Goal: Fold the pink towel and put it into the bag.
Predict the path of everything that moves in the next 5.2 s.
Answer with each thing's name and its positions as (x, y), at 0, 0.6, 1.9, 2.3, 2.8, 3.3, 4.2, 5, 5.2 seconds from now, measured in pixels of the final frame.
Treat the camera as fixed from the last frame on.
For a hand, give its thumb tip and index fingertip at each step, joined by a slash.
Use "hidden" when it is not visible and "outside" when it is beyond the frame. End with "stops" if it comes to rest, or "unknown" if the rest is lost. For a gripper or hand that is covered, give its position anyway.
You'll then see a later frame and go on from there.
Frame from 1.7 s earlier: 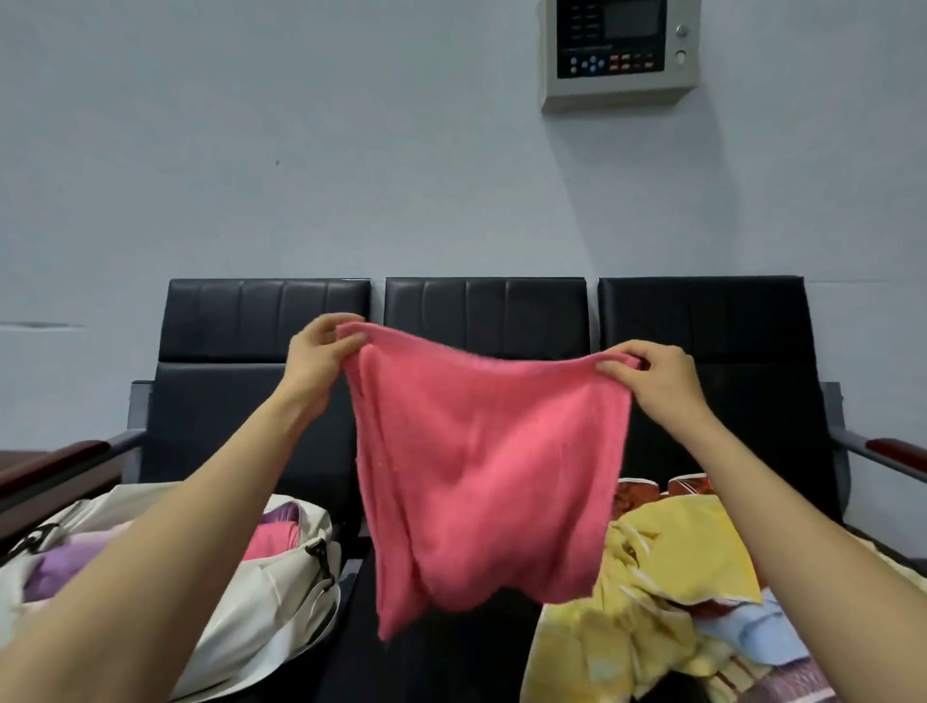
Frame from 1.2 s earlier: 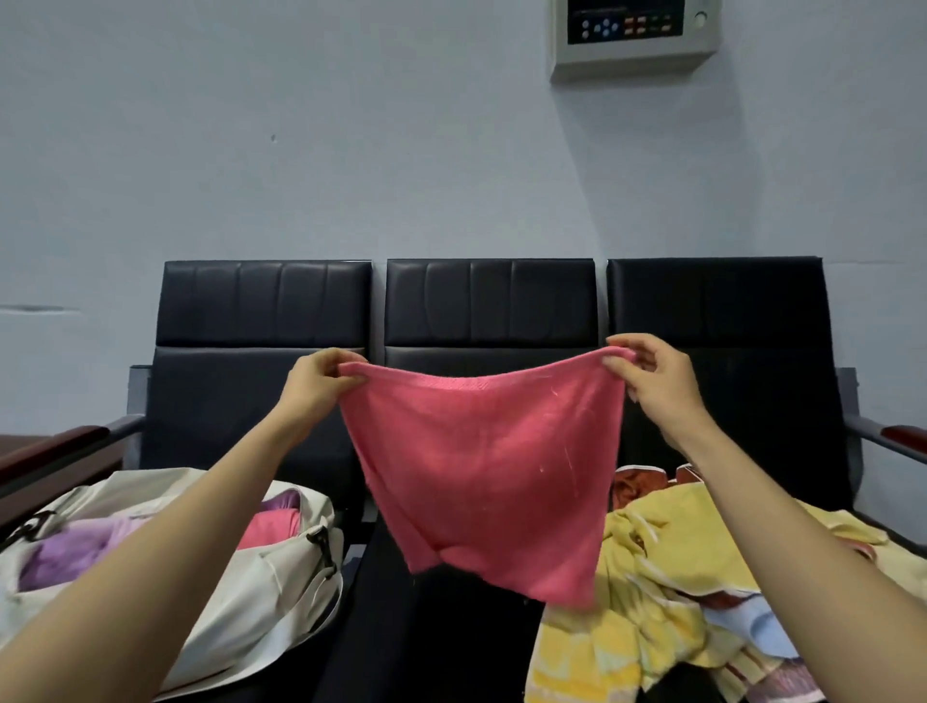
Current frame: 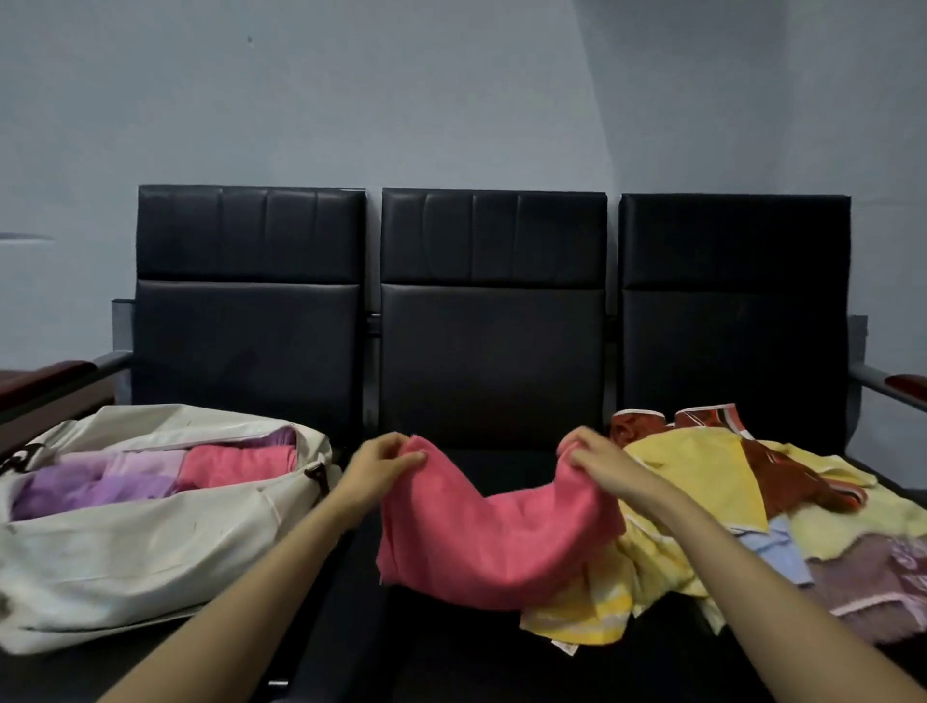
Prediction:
pink towel: (495, 544) (515, 553) (526, 546) (516, 553) (511, 542) (498, 433) (489, 481) (493, 551) (491, 552)
left hand: (428, 456)/(423, 457) (454, 544)/(455, 547) (451, 509)/(451, 505) (521, 486)/(520, 488) (432, 453)/(431, 453) (356, 337)/(372, 329) (355, 441)/(365, 445) (389, 492)/(388, 503) (401, 503)/(382, 504)
right hand: (570, 458)/(558, 455) (542, 477)/(536, 481) (557, 472)/(548, 464) (518, 495)/(512, 496) (584, 472)/(585, 471) (631, 375)/(629, 358) (608, 430)/(598, 427) (582, 470)/(588, 485) (586, 482)/(592, 489)

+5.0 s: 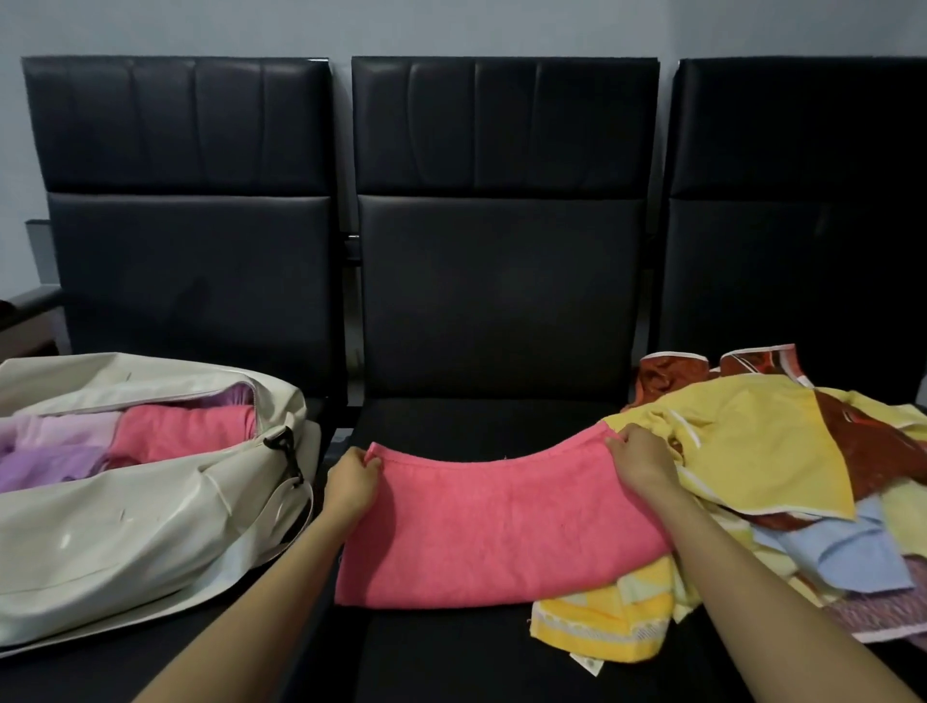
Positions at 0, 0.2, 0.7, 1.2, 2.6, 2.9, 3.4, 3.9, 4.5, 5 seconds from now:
pink towel: (500, 529) (498, 529) (493, 528) (524, 523) (554, 491) (526, 469) (492, 498) (494, 492) (491, 466) (460, 517)
left hand: (373, 459)/(373, 472) (389, 473)/(366, 474) (391, 477)/(365, 483) (488, 440)/(493, 441) (581, 446)/(558, 435) (541, 422)/(519, 409) (458, 457)/(456, 423) (454, 519)/(454, 432) (447, 480)/(434, 447) (439, 519)/(429, 494)
right hand: (611, 432)/(616, 449) (614, 446)/(620, 453) (525, 517)/(520, 489) (539, 492)/(525, 490) (589, 453)/(590, 480) (579, 425)/(529, 456) (526, 470)/(522, 431) (529, 517)/(529, 438) (537, 478)/(543, 435) (499, 533)/(504, 506)

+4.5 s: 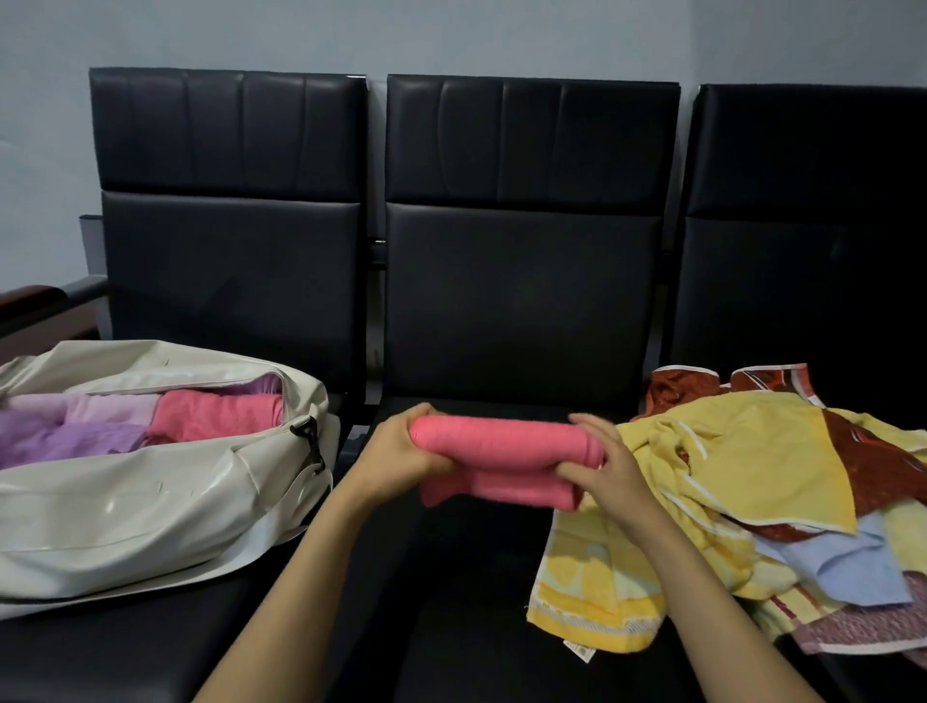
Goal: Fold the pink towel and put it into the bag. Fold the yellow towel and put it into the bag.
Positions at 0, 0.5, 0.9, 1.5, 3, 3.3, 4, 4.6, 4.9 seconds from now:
pink towel: (504, 458) (478, 505) (291, 383) (181, 408) (203, 429) (208, 420) stops
yellow towel with white stripes: (702, 490) (702, 490) (702, 490) (702, 490) (702, 490) (702, 490) (702, 490) (699, 492) (666, 502)
left hand: (461, 470)/(451, 440) (451, 510)/(442, 486) (246, 408)/(241, 384) (145, 426)/(125, 388) (150, 463)/(164, 458) (167, 443)/(165, 435) (592, 531)/(582, 514) (613, 586)/(592, 553) (503, 539)/(489, 522)
right hand: (546, 474)/(553, 436) (507, 527)/(513, 503) (329, 410)/(337, 380) (221, 418)/(242, 378) (272, 436)/(271, 440) (266, 414)/(249, 423) (666, 526)/(661, 512) (654, 511)/(654, 522) (594, 573)/(607, 561)

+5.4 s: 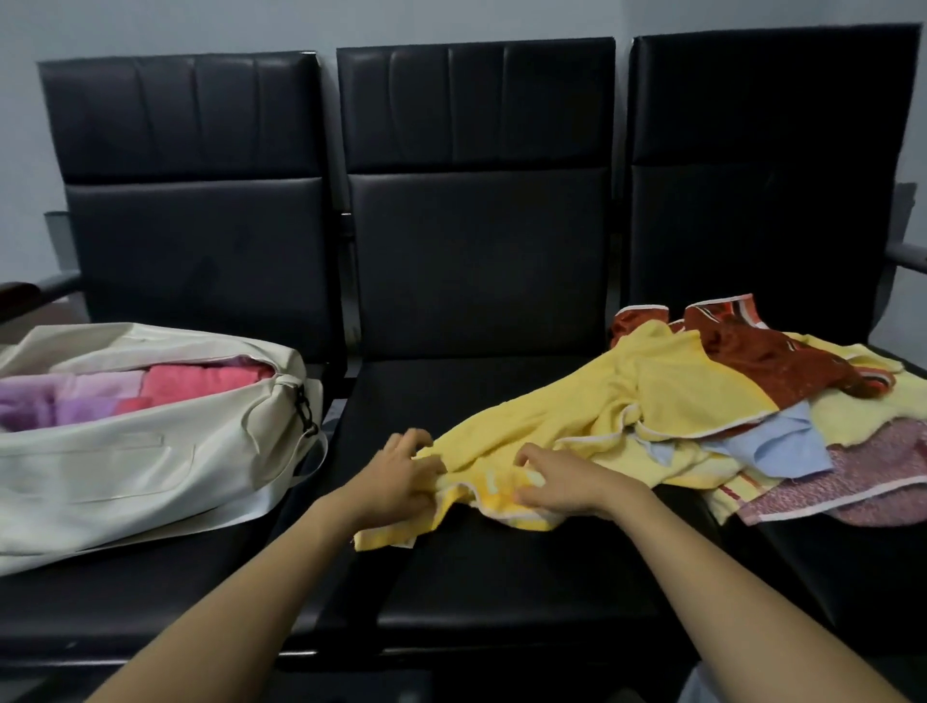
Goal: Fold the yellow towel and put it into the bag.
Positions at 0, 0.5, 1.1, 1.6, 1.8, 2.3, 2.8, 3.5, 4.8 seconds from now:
yellow towel with white stripes: (572, 420) (577, 423) (553, 430) (559, 442) (493, 453) (484, 468) (480, 460) (478, 454) (482, 523)
left hand: (435, 494)/(446, 464) (476, 498)/(472, 453) (458, 496)/(457, 454) (488, 500)/(476, 435) (447, 502)/(393, 490) (450, 510)/(437, 450) (420, 480)/(439, 444) (411, 428)/(419, 437) (378, 425)/(382, 437)
right hand: (509, 488)/(517, 467) (516, 501)/(532, 477) (490, 493)/(516, 459) (511, 498)/(534, 448) (476, 494)/(481, 440) (506, 515)/(517, 462) (514, 467)/(504, 451) (504, 433)/(503, 441) (551, 440)/(560, 446)

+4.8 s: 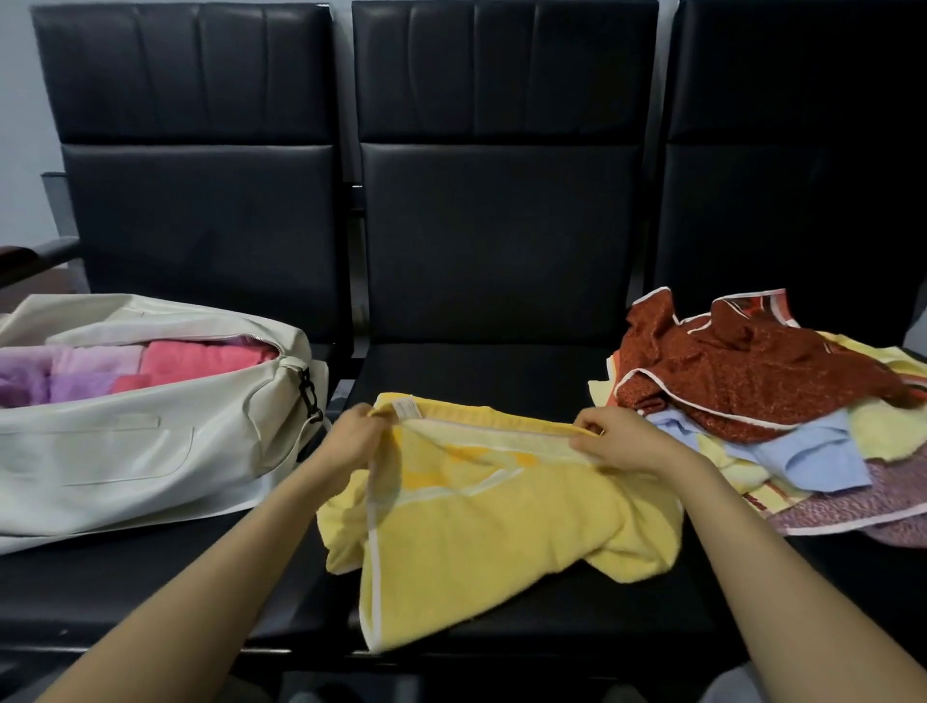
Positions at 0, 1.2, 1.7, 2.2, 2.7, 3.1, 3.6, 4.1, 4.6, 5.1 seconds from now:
yellow towel with white stripes: (485, 510) (484, 497) (483, 498) (498, 473) (489, 380) (505, 389) (498, 275) (502, 513) (495, 494) (497, 497)
left hand: (387, 414)/(390, 427) (402, 392)/(389, 379) (397, 390)/(387, 391) (351, 321)/(337, 323) (262, 172)/(232, 173) (211, 53)/(220, 85) (235, 142)/(256, 136) (356, 455)/(348, 458) (363, 422)/(353, 424) (375, 431)/(355, 439)
right hand: (568, 439)/(578, 446) (563, 433)/(562, 414) (582, 423)/(588, 420) (640, 380)/(638, 373) (725, 216)/(722, 216) (814, 31)/(818, 66) (755, 148)/(738, 148) (655, 455)/(661, 466) (608, 408)/(619, 417) (603, 432)/(625, 424)

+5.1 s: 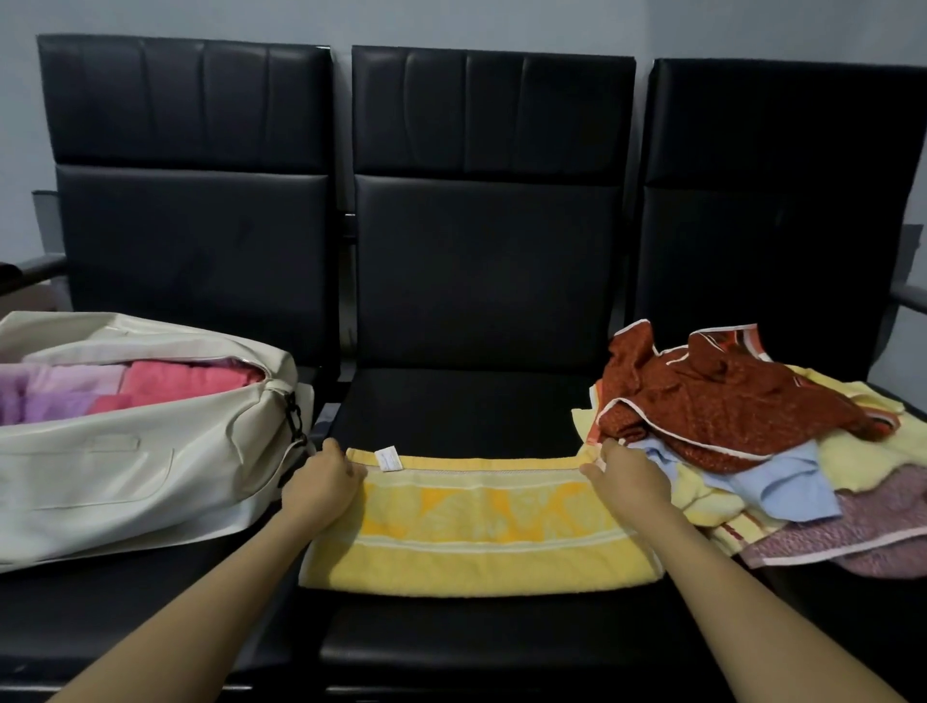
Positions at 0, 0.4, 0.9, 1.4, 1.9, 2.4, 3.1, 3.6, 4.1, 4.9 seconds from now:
yellow towel with white stripes: (481, 525) (471, 523) (456, 507) (501, 515) (501, 513) (495, 518) (499, 504) (469, 456) (460, 461) (473, 449)
left hand: (360, 456)/(339, 463) (374, 488)/(343, 485) (415, 410)/(411, 412) (518, 465)/(517, 469) (477, 481)/(463, 458) (483, 506)/(459, 465) (500, 475)/(489, 460) (443, 414)/(418, 412) (436, 488)/(430, 390) (433, 480)/(423, 436)
right hand: (586, 460)/(607, 452) (503, 510)/(489, 475) (425, 551)/(421, 498) (541, 446)/(534, 482) (519, 522)/(531, 480) (513, 520)/(507, 474) (531, 492)/(532, 456) (505, 439)/(514, 426) (494, 497)/(491, 408) (520, 462)/(527, 424)

